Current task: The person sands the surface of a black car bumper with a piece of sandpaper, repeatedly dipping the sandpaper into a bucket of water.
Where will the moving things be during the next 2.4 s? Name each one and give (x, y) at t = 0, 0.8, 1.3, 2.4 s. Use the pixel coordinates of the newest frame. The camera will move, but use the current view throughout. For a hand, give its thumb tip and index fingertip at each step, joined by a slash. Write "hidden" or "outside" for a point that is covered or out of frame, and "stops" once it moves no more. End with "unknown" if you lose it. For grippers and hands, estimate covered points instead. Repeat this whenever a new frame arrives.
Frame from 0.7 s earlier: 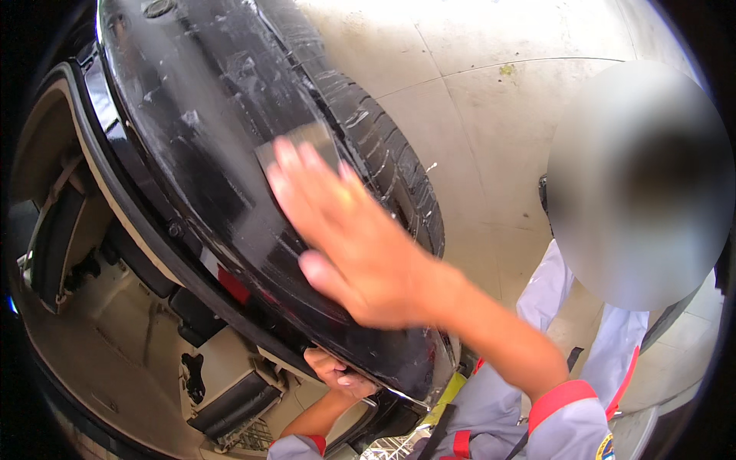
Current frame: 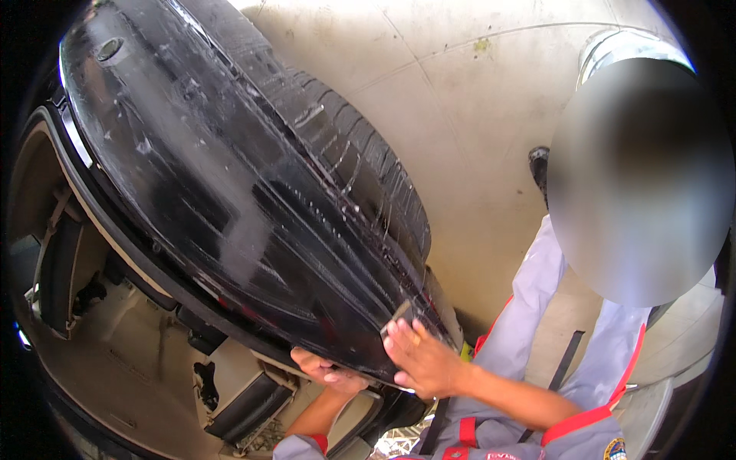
small gray sandpaper piece: (401, 320) (272, 187) (223, 153) (298, 224)
left hand: (334, 383)/(330, 357) (325, 384)/(319, 353) (337, 375)/(334, 355) (352, 372)/(351, 363)
right hand: (393, 375)/(380, 337) (305, 309)/(272, 240) (252, 267)/(217, 193) (291, 318)/(270, 243)

